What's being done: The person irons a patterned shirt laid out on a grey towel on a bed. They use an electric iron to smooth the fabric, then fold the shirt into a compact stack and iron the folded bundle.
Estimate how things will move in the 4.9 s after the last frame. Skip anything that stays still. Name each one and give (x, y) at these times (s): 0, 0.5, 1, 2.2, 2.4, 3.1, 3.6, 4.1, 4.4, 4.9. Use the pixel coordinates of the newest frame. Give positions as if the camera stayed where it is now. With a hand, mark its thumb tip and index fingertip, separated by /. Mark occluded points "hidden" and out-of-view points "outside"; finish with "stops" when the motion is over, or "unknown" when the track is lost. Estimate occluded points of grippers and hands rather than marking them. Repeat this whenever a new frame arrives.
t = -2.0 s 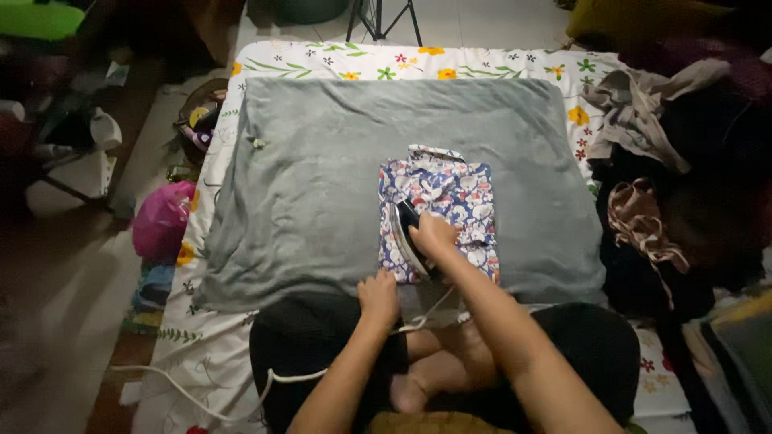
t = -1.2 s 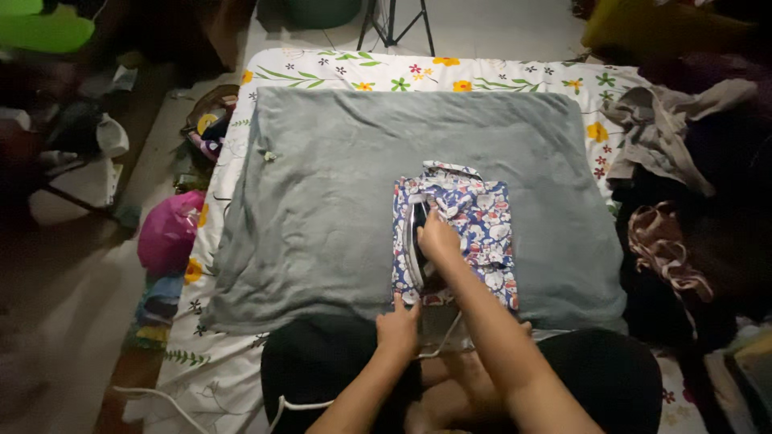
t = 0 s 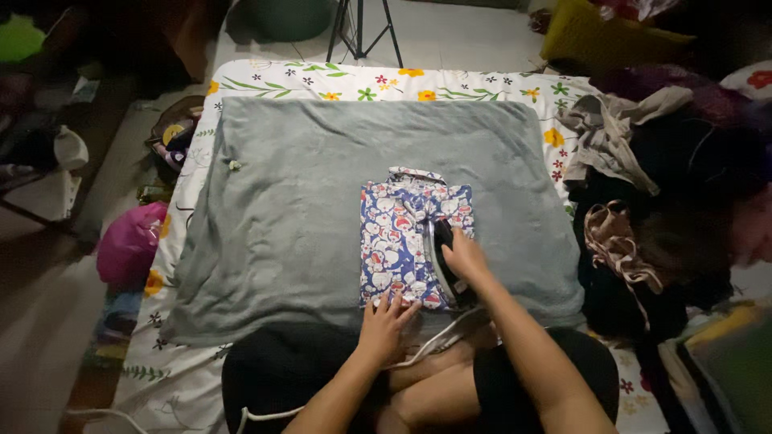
black electric iron with white cord: (449, 262) (440, 237) (451, 229) (461, 228) (458, 258) (463, 228) (439, 257) (440, 258) (438, 262) (437, 243)
left hand: (405, 332)/(417, 299) (404, 334)/(416, 297) (404, 334)/(414, 300) (414, 293)/(409, 259) (415, 293)/(406, 257) (409, 296)/(398, 259) (409, 301)/(395, 260) stops
right hand: (443, 246)/(456, 229) (439, 221)/(452, 211) (451, 215)/(466, 210) (464, 211)/(477, 204) (459, 244)/(474, 234) (470, 213)/(483, 207) (440, 245)/(454, 232) (442, 247)/(456, 230) (441, 250)/(455, 234) (442, 228)/(458, 214)

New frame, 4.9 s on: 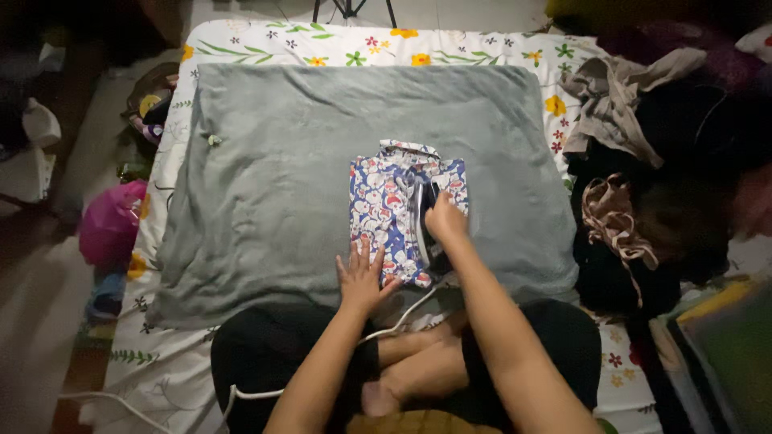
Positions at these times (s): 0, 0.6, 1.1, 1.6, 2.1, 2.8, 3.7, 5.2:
black electric iron with white cord: (427, 224) (433, 227) (445, 241) (457, 230) (464, 254) (453, 209) (455, 244) (441, 169)
left hand: (399, 281)/(380, 246) (401, 283)/(400, 253) (400, 282)/(396, 251) (397, 278)/(372, 243) (402, 274)/(372, 238) (402, 277)/(380, 234) (370, 265)/(349, 241) (428, 291)/(417, 274)
right hand: (432, 209)/(449, 194) (435, 210)/(452, 201) (446, 224)/(461, 215) (462, 214)/(476, 209) (466, 237)/(481, 231) (455, 190)/(470, 181) (459, 236)/(471, 215) (449, 162)/(455, 145)

